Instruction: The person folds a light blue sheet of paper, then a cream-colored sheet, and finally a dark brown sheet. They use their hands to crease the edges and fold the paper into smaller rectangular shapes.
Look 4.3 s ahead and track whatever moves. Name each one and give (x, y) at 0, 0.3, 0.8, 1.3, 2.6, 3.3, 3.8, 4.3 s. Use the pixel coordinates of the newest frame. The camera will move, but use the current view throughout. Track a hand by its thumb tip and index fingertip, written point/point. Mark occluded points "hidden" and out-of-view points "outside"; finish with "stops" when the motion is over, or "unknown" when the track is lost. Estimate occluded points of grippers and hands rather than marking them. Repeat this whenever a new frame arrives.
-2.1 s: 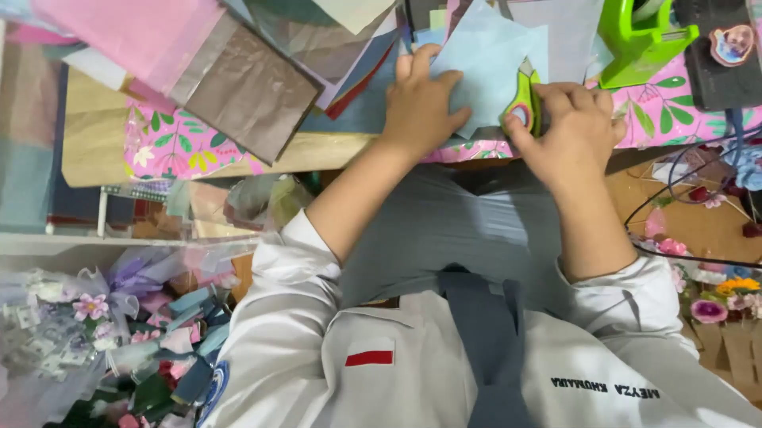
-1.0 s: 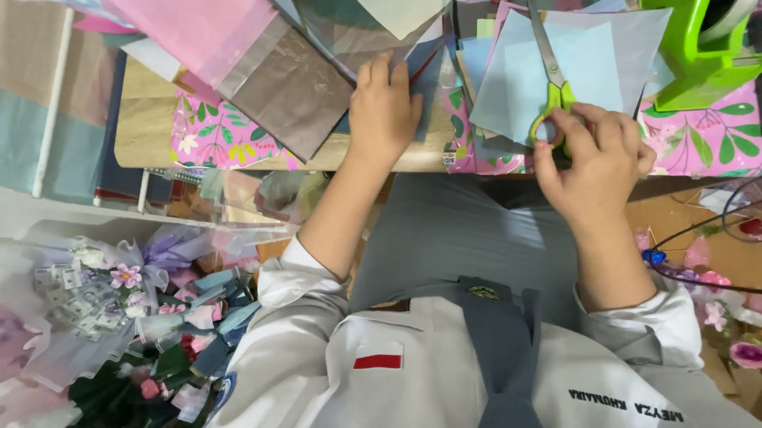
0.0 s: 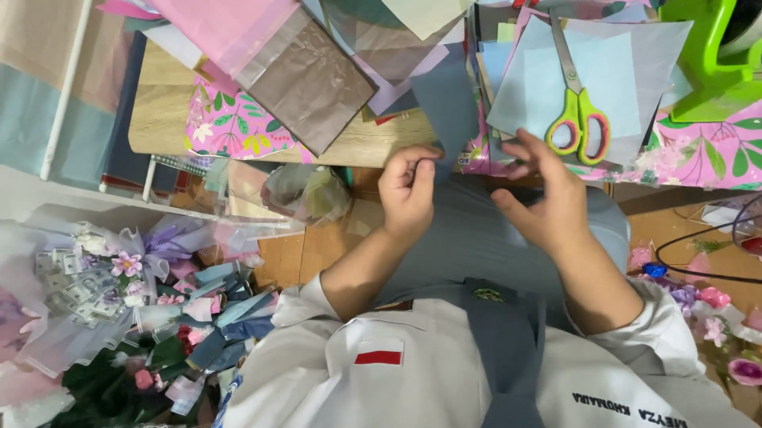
slate blue paper sheet with gold border: (445, 105) (469, 177) (508, 213) (568, 239) (407, 385) (423, 353) (475, 427) outside
left hand: (428, 157)/(438, 153) (449, 186)/(453, 178) (449, 214)/(458, 208) (442, 255)/(446, 250) (460, 418)/(461, 415) (453, 364)/(457, 358) (455, 417)/(454, 419) (456, 427)/outside
right hand: (487, 194)/(521, 132) (522, 211)/(507, 139) (558, 211)/(578, 169) (655, 239)/(676, 233) (470, 409)/(476, 418) (463, 374)/(481, 389) (513, 393)/(522, 390) (502, 384)/(498, 383)

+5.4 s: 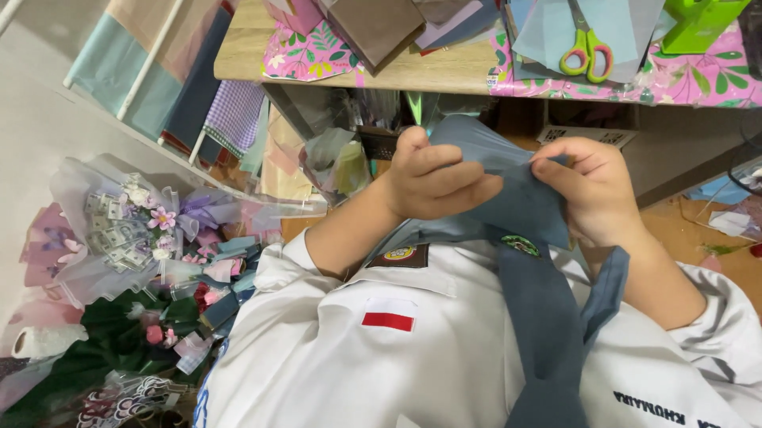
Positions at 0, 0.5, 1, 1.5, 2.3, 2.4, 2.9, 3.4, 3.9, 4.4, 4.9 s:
slate blue paper sheet with gold border: (514, 190) (526, 186) (533, 193) (558, 173) (531, 196) (533, 197) (547, 179) (545, 169) (536, 177) (540, 168) (530, 136)
left hand: (483, 171)/(485, 189) (475, 169)/(478, 188) (476, 180)/(474, 187) (412, 150)/(417, 150) (521, 175)/(555, 156) (515, 175)/(557, 163) (514, 152)/(544, 131) (498, 141)/(517, 131) (502, 157)/(521, 148) (490, 147)/(506, 126) (470, 122)/(481, 123)
right hand: (534, 162)/(535, 162) (555, 158)/(555, 155) (576, 157)/(578, 151) (646, 130)/(648, 125) (552, 150)/(564, 110) (554, 155)/(562, 131) (598, 128)/(600, 129) (623, 109)/(646, 64) (647, 102)/(647, 71) (664, 95)/(693, 73) (560, 152)/(576, 115)

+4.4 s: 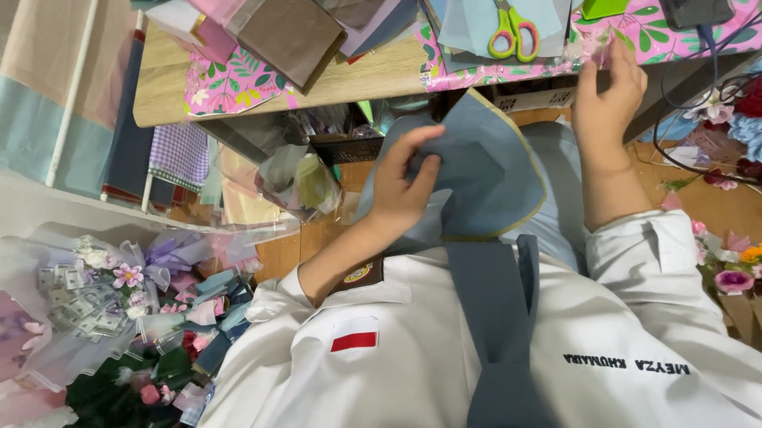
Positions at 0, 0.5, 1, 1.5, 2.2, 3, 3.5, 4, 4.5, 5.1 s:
slate blue paper sheet with gold border: (483, 169) (465, 139) (466, 129) (468, 140) (487, 132) (477, 137) (486, 163) (486, 184) (478, 191) (489, 174)
left hand: (430, 156)/(440, 132) (400, 139)/(411, 139) (396, 162)/(383, 121) (403, 175)/(368, 135) (414, 180)/(385, 132) (536, 185)/(547, 175) (490, 176)/(516, 185) (500, 172)/(505, 183) (503, 181)/(506, 193) (463, 161)/(467, 165)
right hand: (593, 63)/(615, 35) (500, 148)/(508, 105) (566, 155)/(606, 75) (557, 173)/(598, 140) (571, 163)/(621, 129) (546, 178)/(555, 184) (534, 176)/(536, 188) (523, 182)/(528, 188) (522, 182)/(529, 190) (545, 174)/(547, 184)

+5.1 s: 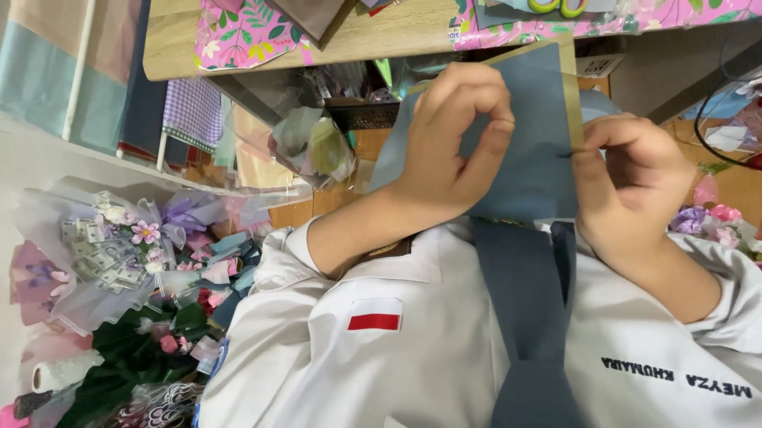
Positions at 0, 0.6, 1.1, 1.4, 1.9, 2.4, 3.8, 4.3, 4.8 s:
slate blue paper sheet with gold border: (524, 137) (511, 133) (479, 115) (480, 116) (461, 101) (478, 99) (529, 118) (599, 67) (567, 53)
left hand: (500, 116)/(502, 123) (488, 153)/(530, 75) (513, 149)/(505, 28) (523, 151)/(507, 39) (484, 96)/(454, 17) (495, 97)/(488, 49) (497, 90)/(485, 87) (503, 105)/(489, 46) (477, 96)/(489, 73)
right hand: (586, 140)/(586, 152) (600, 111)/(603, 113) (526, 141)/(537, 129) (535, 148)/(533, 152) (667, 16)/(663, 21) (628, 6)/outside (588, 82)/(595, 72) (738, 42)/(744, 28) (632, 95)/outside

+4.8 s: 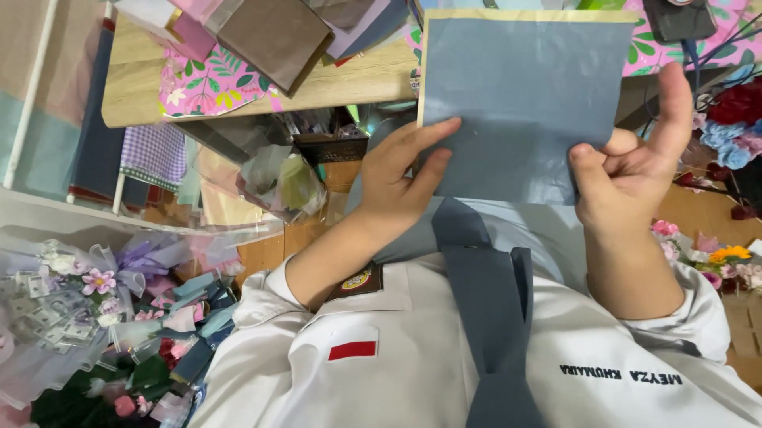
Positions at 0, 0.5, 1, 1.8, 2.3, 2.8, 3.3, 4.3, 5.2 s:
slate blue paper sheet with gold border: (522, 107) (546, 97) (533, 107) (517, 169) (483, 106) (456, 18) outside outside outside
green-handled scissors: (499, 25) (499, 25) (499, 25) (499, 25) (499, 25) (513, 25) outside outside outside
left hand: (444, 147)/(454, 126) (452, 161)/(445, 121) (456, 181)/(441, 106) (402, 151)/(424, 161) (423, 120)/(418, 122) (411, 35)/(403, 31) (447, 22)/(438, 7) (397, 25)/outside outside
right hand: (581, 141)/(679, 81) (590, 147)/(647, 102) (582, 148)/(605, 89) (578, 178)/(593, 156) (551, 89)/(552, 84) (505, 57)/(517, 26) outside (465, 13)/outside (449, 24)/outside

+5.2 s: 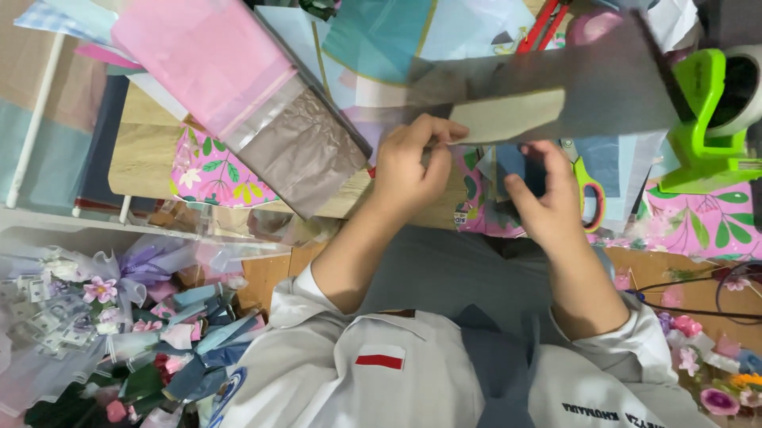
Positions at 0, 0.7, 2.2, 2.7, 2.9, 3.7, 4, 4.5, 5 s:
cream paper sheet: (507, 117) (467, 99) (618, 248) (632, 301) (643, 311) (624, 267) (592, 262) (584, 271) (579, 281)
dark brown translucent sheet: (554, 86) (545, 88) (492, 153) stops
left hand: (445, 143)/(450, 144) (425, 138)/(428, 136) (555, 267)/(557, 231) (566, 343)/(578, 363) (556, 355)/(545, 365) (544, 291)/(562, 314) (522, 276)/(532, 294) (517, 277)/(527, 294) (501, 270)/(528, 280)
right hand: (512, 179)/(529, 145) (546, 139)/(578, 101) (689, 277)/(691, 262) (697, 315)/(703, 301) outside/(718, 335) (720, 340)/(711, 289) (671, 302)/(716, 290) (678, 314)/(697, 299) (674, 307)/(694, 306)

